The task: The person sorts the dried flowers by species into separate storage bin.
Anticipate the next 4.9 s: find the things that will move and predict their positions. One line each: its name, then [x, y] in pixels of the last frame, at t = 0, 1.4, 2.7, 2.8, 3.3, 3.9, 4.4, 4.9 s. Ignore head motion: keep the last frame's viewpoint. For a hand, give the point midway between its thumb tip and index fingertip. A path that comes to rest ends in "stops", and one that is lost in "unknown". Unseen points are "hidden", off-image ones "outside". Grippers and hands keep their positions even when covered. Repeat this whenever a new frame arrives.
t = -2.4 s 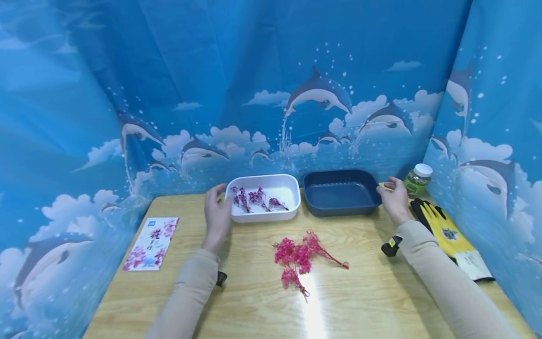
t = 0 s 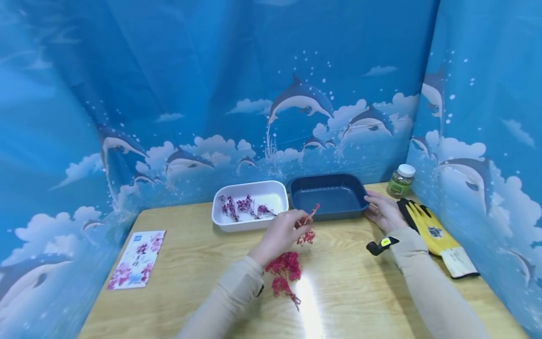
pink dried flower sprig: [307, 229] [305, 193] [307, 200] stops
left hand: [311, 228] [307, 187] [306, 189] [304, 185] [298, 172] [299, 201] [295, 231] [283, 266]

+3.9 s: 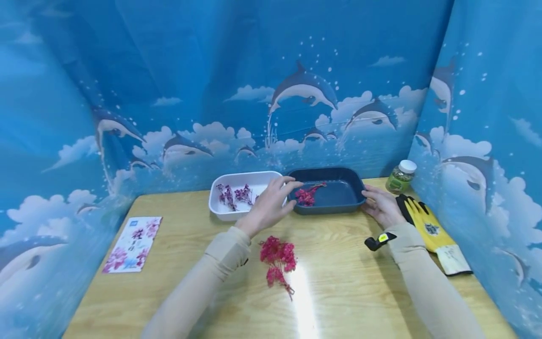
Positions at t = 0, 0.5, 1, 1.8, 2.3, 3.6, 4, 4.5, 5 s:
pink dried flower sprig: [272, 250] [272, 250] [274, 249] [277, 248] [284, 255] [269, 237] [274, 240] [291, 231] [302, 198]
left hand: [299, 194] [293, 224] [279, 258] [280, 276] [282, 275] [274, 240] [281, 241] [296, 235] [295, 180]

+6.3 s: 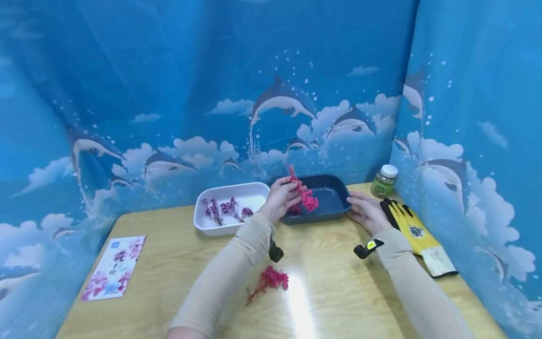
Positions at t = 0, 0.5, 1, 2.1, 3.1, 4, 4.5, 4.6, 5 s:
left hand: [295, 179] [293, 184] [298, 188] [272, 181] [266, 244] [274, 276] [271, 280] stops

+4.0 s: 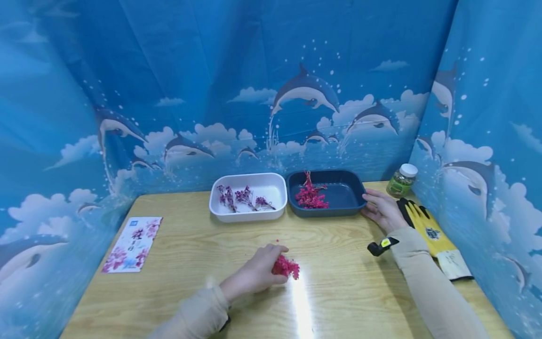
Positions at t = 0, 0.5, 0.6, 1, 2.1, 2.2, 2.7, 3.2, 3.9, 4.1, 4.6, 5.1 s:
pink dried flower sprig: [285, 268] [287, 270] [287, 270] [286, 272] [291, 242] [291, 238] [295, 221] [298, 204] [317, 192] [319, 190] [322, 184] [326, 184]
left hand: [287, 266] [283, 270] [283, 271] [283, 270] [296, 239] [297, 235] [298, 219] [294, 199] [312, 185] [317, 182] [315, 179] [321, 182]

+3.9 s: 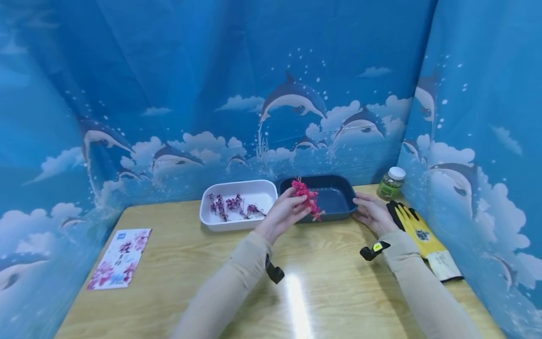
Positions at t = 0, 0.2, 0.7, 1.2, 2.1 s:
pink dried flower sprig: [307, 197] [310, 195] [312, 189] [317, 189] [328, 197]
left hand: [303, 190] [307, 188] [306, 184] [312, 186] [310, 180]

